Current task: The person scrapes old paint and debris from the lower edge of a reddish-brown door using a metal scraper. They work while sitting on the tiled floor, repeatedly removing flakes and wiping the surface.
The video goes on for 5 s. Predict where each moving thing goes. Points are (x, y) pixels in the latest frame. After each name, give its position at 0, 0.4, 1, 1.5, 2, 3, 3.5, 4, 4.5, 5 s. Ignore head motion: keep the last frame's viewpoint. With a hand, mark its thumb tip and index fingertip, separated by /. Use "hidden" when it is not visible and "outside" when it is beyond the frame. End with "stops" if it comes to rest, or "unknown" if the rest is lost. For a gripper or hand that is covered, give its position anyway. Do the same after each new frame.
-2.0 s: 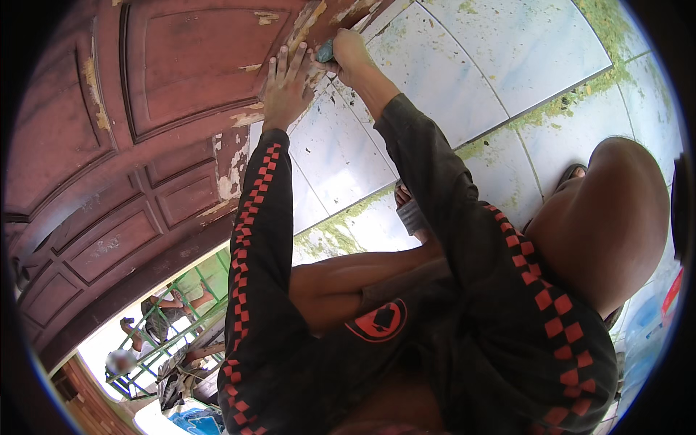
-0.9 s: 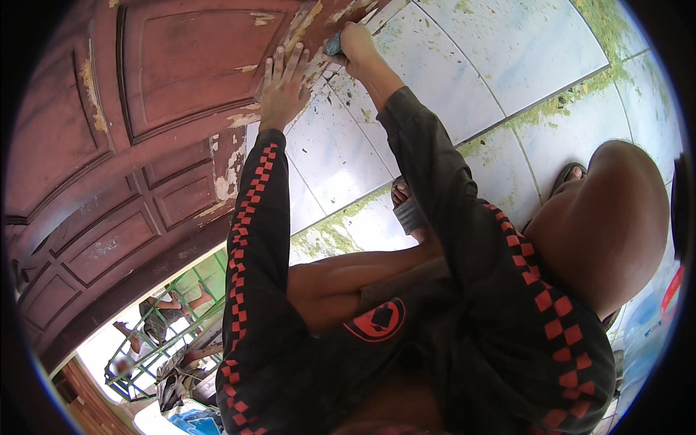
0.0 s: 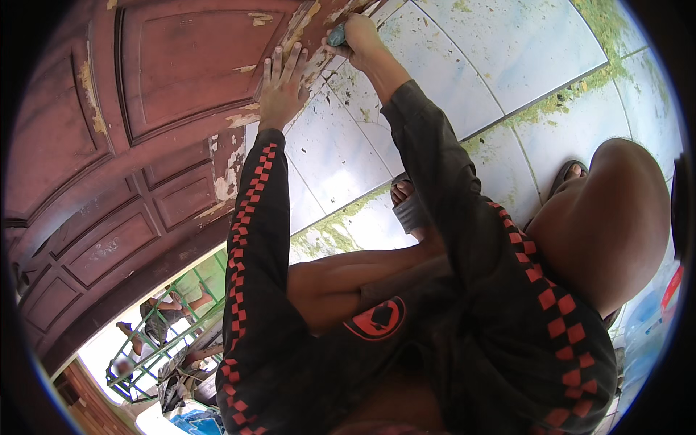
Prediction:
metal scraper with teal handle: (341, 34) (343, 39) (357, 27) (346, 33) (352, 29) (334, 120) (376, 101) (466, 41) (417, 66) (399, 42)
right hand: (342, 21)/(331, 24) (344, 21)/(330, 26) (358, 13)/(343, 25) (349, 15)/(334, 24) (354, 10)/(340, 19) (322, 132)/(343, 105) (394, 122)/(392, 91) (477, 55)/(494, 48) (427, 89)/(432, 59) (401, 66)/(417, 31)

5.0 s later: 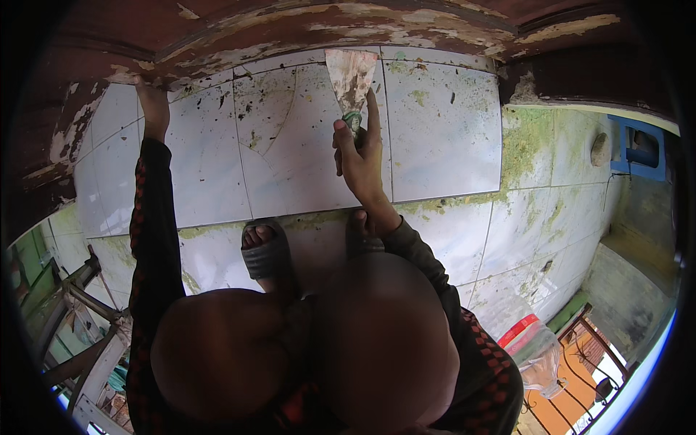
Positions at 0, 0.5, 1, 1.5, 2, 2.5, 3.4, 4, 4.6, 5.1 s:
metal scraper with teal handle: (351, 95) (337, 55) (344, 48) (350, 51) (360, 47) (369, 97) (548, 40) (608, 86) (484, 66) (306, 69)
right hand: (339, 120)/(371, 95) (325, 75)/(353, 51) (329, 67)/(360, 43) (333, 66)/(363, 42) (343, 59)/(372, 39) (365, 115)/(366, 110) (552, 68)/(530, 44) (595, 134)/(589, 78) (416, 146)/(502, 50) (331, 121)/(354, 103)

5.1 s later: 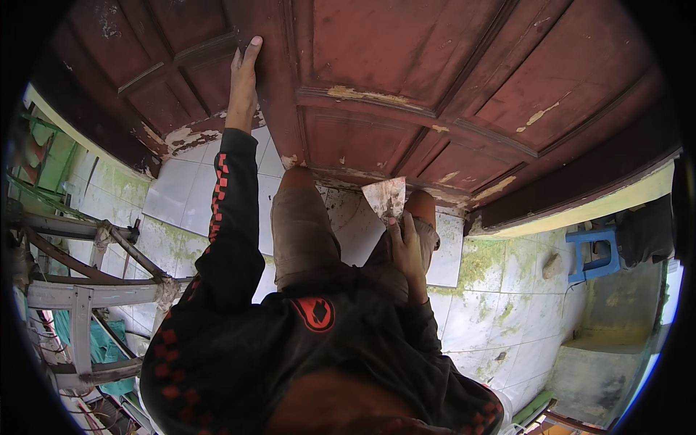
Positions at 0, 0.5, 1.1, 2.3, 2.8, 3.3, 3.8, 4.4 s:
metal scraper with teal handle: (388, 207) (404, 159) (408, 149) (408, 126) (395, 137) (403, 142) (402, 141) (407, 135)
left hand: (255, 38)/(253, 38) (249, 37)/(247, 41) (244, 38)/(244, 38) (245, 39)/(244, 41) (244, 33)/(238, 34) (243, 34)/(233, 34) (241, 36)/(229, 30) (237, 35)/(231, 34)
right hand: (392, 219)/(395, 218) (402, 169)/(392, 177) (407, 152)/(404, 155) (409, 136)/(403, 144) (397, 142)/(390, 144) (408, 147)/(401, 160) (409, 145)/(401, 158) (414, 142)/(402, 153)

